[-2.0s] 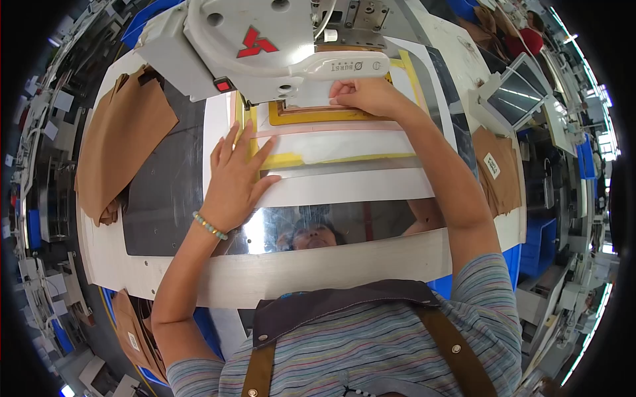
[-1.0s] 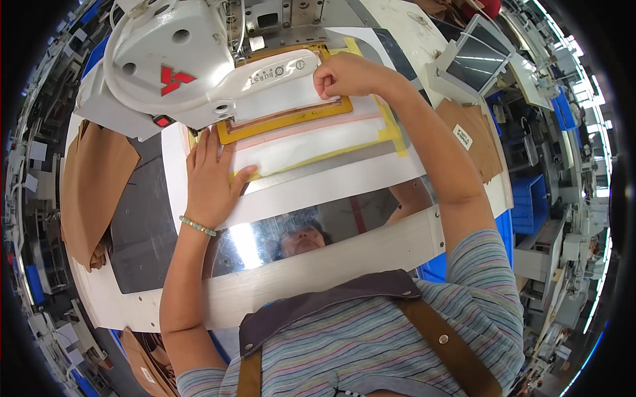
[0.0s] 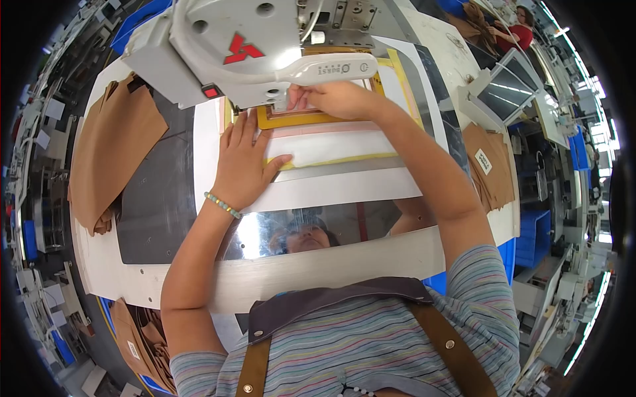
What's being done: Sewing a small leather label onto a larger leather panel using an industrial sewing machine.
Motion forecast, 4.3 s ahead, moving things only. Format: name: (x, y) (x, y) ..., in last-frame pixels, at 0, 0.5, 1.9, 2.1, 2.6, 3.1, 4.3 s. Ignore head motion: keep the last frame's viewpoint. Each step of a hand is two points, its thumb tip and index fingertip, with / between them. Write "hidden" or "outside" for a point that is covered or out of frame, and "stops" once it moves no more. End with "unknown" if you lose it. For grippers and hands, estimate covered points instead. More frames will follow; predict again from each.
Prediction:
large brown leather panel: (114, 149) (110, 152) (164, 140) (167, 142) (170, 143) (179, 141) (343, 99)
small translucent white piece: (294, 101) (343, 89) hidden hidden hidden hidden hidden
left hand: (284, 155)/(265, 123) (155, 152)/(153, 145) (127, 200)/(123, 188) (142, 193)/(134, 177) (170, 181)/(156, 174) (131, 204)/(131, 190) (221, 153)/(231, 133)
right hand: (304, 99)/(296, 104) (352, 94)/(339, 94) (240, 150)/(237, 147) (242, 149)/(238, 145) (238, 145)/(231, 139) (254, 151)/(255, 150) (412, 135)/(414, 120)

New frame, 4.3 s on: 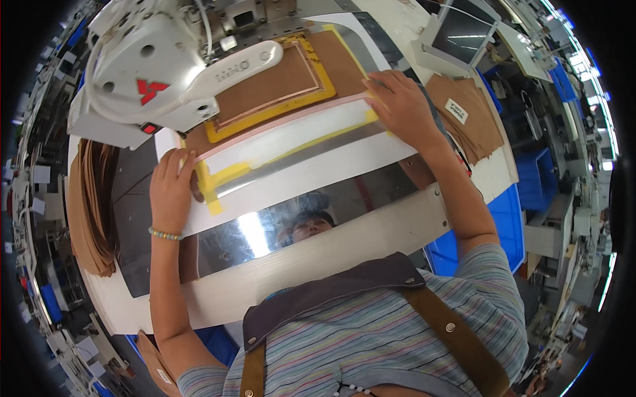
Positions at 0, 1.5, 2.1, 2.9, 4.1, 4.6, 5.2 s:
large brown leather panel: (270, 91) (274, 89) (268, 90) (270, 92) (282, 62) (280, 62) (276, 104)
small brown leather piece with white label: (460, 113) (460, 113) (461, 99) (257, 94) (272, 68) (268, 70) (277, 100)
left hand: (191, 174)/(194, 153) (190, 177)/(186, 152) (186, 177)/(182, 152) (210, 130)/(213, 115) (241, 77)/(222, 52) (238, 75)/(223, 54) (204, 109)/(209, 102)
right hand: (371, 104)/(369, 87) (372, 105)/(373, 83) (456, 88)/(461, 91) (253, 91)/(246, 90) (275, 76)/(252, 82) (273, 77)/(250, 83) (265, 91)/(244, 91)

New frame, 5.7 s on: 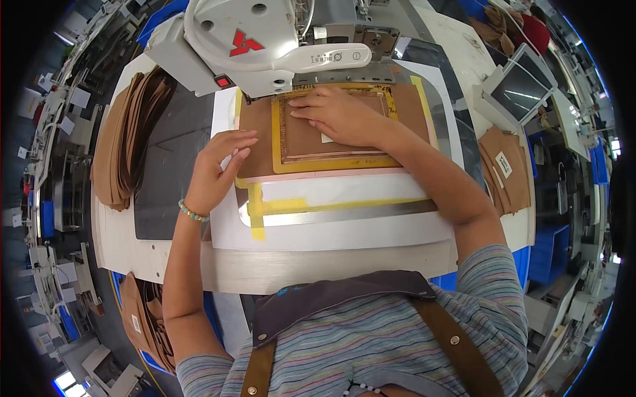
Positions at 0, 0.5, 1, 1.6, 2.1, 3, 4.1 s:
large brown leather panel: (333, 127) (335, 125) (333, 125) (320, 126) (293, 130) (254, 133) (254, 126)
small brown leather piece with white label: (331, 129) (331, 126) (333, 128) (321, 127) (294, 127) (246, 133) (240, 130)
left hand: (246, 150)/(255, 139) (293, 148)/(303, 123) (297, 148)/(304, 120) (303, 145)/(306, 120) (311, 148)/(316, 124) (286, 138)/(288, 116) (261, 175)/(272, 147)
right hand: (312, 122)/(295, 113) (385, 128)/(377, 111) (384, 128)/(374, 109) (375, 128)/(363, 109) (350, 124)/(335, 109) (415, 86)/(410, 76) (310, 168)/(289, 153)

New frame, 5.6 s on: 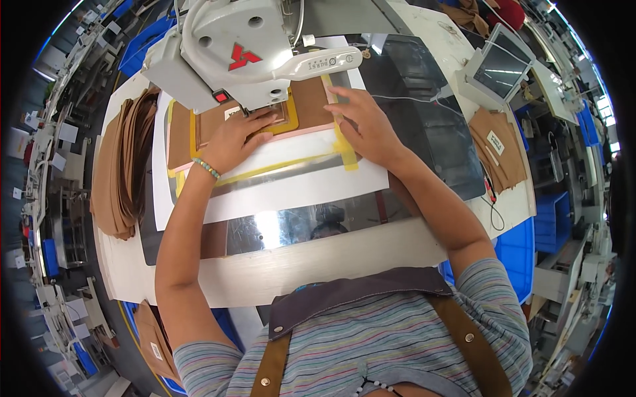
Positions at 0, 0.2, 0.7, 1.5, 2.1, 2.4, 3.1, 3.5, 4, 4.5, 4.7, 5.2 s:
large brown leather panel: (246, 119) (245, 110) (246, 112) (282, 100) (278, 100) (138, 215) (155, 341) stops
small brown leather piece with white label: (234, 115) (232, 110) (236, 113) (236, 113) (284, 91) (141, 210) (156, 347) stops
small translucent white piece: hidden hidden hidden hidden (340, 112) (379, 81) (363, 80) (327, 96) (299, 104) (360, 89) (362, 93) (331, 98)
left hand: (266, 136)/(273, 119) (264, 123)/(269, 111) (182, 123)/(177, 113) (208, 121)/(210, 120) (206, 107)/(211, 110) (107, 263)/(106, 272) (157, 374)/(149, 380) (189, 194)/(185, 177) (289, 154)/(274, 127) stops
right hand: (343, 120)/(331, 108) (343, 120)/(330, 111) (324, 161)/(306, 155) (293, 149)/(292, 135) (365, 117)/(361, 114) (385, 81)/(377, 77) (359, 83)/(358, 82) (327, 100)/(324, 100) (302, 108)/(298, 107) (365, 97)/(360, 92) (366, 97)/(363, 94) (361, 79)/(364, 80)

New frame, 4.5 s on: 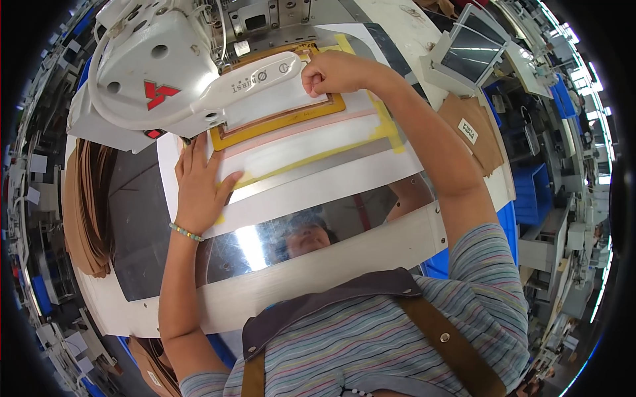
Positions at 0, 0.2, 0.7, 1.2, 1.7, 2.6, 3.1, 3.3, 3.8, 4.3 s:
large brown leather panel: (75, 208) (75, 208) (75, 208) (75, 208) (78, 205) (147, 192) (152, 192) (156, 182) (176, 158) (143, 189)
small translucent white piece: (312, 89) (314, 93) (280, 104) (244, 118) hidden hidden hidden hidden hidden hidden
left hand: (237, 172)/(218, 147) (237, 173)/(218, 147) (237, 172)/(219, 145) (244, 170)/(223, 142) (76, 194)/(76, 190) (161, 238)/(159, 225) (131, 268)/(127, 257) (129, 253)/(127, 236) (123, 199)/(124, 179) (116, 264)/(114, 259)
right hand: (317, 97)/(312, 92) (319, 97)/(315, 94) (312, 77)/(316, 78) (248, 121)/(246, 120) (325, 83)/(310, 83) (252, 173)/(231, 171) (225, 191)/(222, 191) (232, 174)/(229, 172) (282, 156)/(275, 152) (215, 184)/(212, 183)

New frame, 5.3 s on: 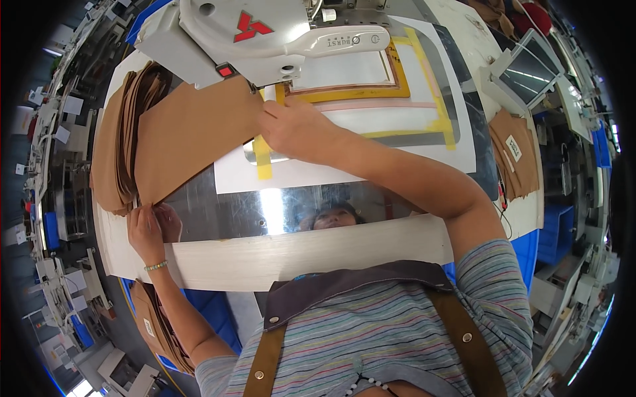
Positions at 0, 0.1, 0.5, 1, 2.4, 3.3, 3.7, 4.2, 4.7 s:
large brown leather panel: (197, 131) (202, 128) (302, 87) (344, 72) (350, 74) (331, 85) (343, 77) stops
small brown leather piece with white label: (515, 149) (515, 149) (515, 149) (515, 149) (515, 149) (362, 62) (325, 75) (342, 69) (340, 69)
left hand: (148, 210)/(148, 204) (150, 202)/(150, 196) (205, 135)/(210, 126) (250, 130)/(257, 109) (247, 134)/(252, 112) (242, 96)/(243, 83) (275, 95)/(277, 83) (267, 81)/(277, 67) (270, 79)/(279, 63)
right hand: (278, 134)/(279, 133) (288, 129)/(289, 128) (395, 114)/(396, 112) (433, 112)/(433, 95) (441, 111)/(443, 96) (369, 47)/(361, 41) (323, 79)/(310, 73) (315, 90)/(295, 89) (305, 98)/(287, 97)

